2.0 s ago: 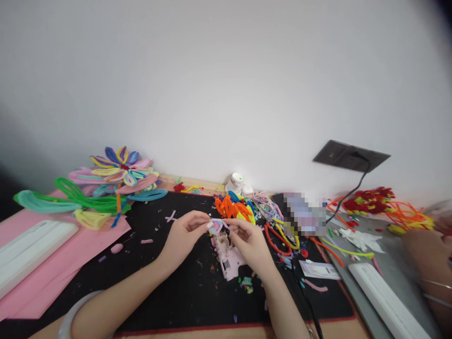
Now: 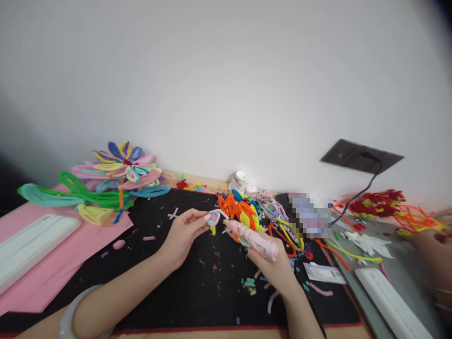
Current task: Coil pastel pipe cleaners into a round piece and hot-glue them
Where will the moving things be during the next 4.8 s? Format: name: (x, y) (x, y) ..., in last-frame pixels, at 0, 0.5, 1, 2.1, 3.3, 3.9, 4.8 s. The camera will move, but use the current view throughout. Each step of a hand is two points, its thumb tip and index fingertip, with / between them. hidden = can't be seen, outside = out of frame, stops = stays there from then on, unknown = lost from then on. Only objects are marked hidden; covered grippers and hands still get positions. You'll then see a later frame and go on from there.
pink hot glue gun: (253, 239) (246, 241) (247, 239) (245, 242) (245, 241) (246, 237) (234, 250)
right hand: (247, 250)/(249, 251) (243, 251)/(251, 256) (242, 248)/(242, 248) (240, 253)/(247, 256) (240, 251)/(248, 255) (242, 248)/(243, 250) (234, 256)/(237, 258)

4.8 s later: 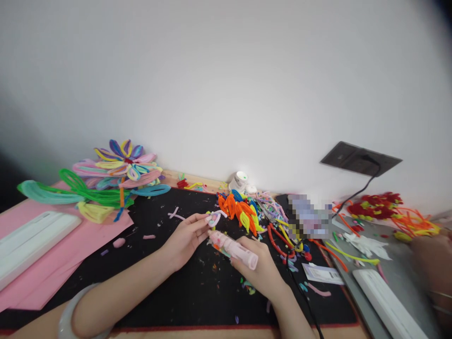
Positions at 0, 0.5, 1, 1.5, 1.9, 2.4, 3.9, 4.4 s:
pastel pipe cleaner coil: (213, 218) (209, 213) (223, 231) (224, 231) (223, 231) (223, 232) stops
pink hot glue gun: (234, 250) (230, 253) (228, 261) stops
left hand: (212, 220)/(208, 218) (208, 212)/(203, 213) (222, 228)/(216, 229) stops
right hand: (234, 256)/(237, 257) (237, 267)/(233, 240) (239, 243)/(234, 231) (240, 240)/(234, 241) (237, 239)/(233, 242) (238, 239)/(231, 241) (235, 239)/(230, 241) (234, 240)/(231, 244)

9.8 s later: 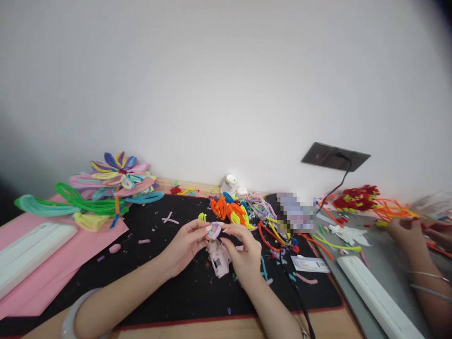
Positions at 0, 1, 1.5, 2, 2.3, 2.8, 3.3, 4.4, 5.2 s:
right hand: (223, 238)/(224, 235) (224, 236)/(224, 235) (224, 238)/(224, 235) (223, 237)/(223, 236) (222, 238)/(223, 236) (222, 238)/(222, 236) (222, 238)/(221, 236) (222, 237)/(222, 236) (228, 234)/(228, 222)

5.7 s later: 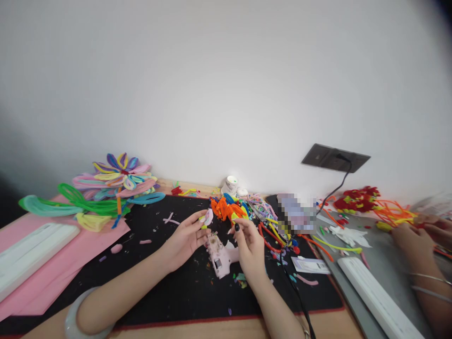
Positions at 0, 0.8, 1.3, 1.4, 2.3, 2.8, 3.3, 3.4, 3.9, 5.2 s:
pastel pipe cleaner coil: (208, 218) (216, 232) (212, 224) (211, 223) (212, 222) (204, 217) (197, 206) (196, 204) (208, 220) (209, 223)
pink hot glue gun: (220, 257) (220, 257) (220, 257) (220, 257) (220, 257) (220, 257) (223, 253) (229, 242) (244, 232) (243, 232)
left hand: (208, 221)/(207, 212) (216, 233)/(220, 224) (212, 227)/(214, 218) (212, 226)/(213, 217) (210, 226)/(212, 214) (205, 220)/(205, 205) (196, 210)/(196, 198) (195, 209)/(195, 197) (208, 219)/(209, 212) (209, 220)/(212, 217)
right hand: (238, 228)/(234, 223) (223, 239)/(220, 239) (232, 233)/(232, 233) (238, 228)/(240, 229) (260, 206)/(260, 207) (237, 259)/(229, 238) (242, 262)/(228, 245) (243, 256)/(231, 240) (237, 242)/(231, 231) (237, 242)/(229, 229)

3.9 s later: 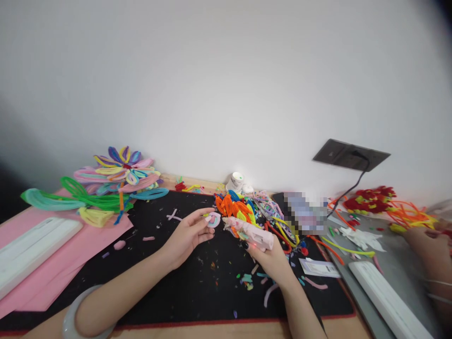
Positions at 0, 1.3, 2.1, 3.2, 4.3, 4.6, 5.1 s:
left hand: (213, 218)/(214, 211) (214, 219)/(217, 216) (213, 219)/(214, 215) stops

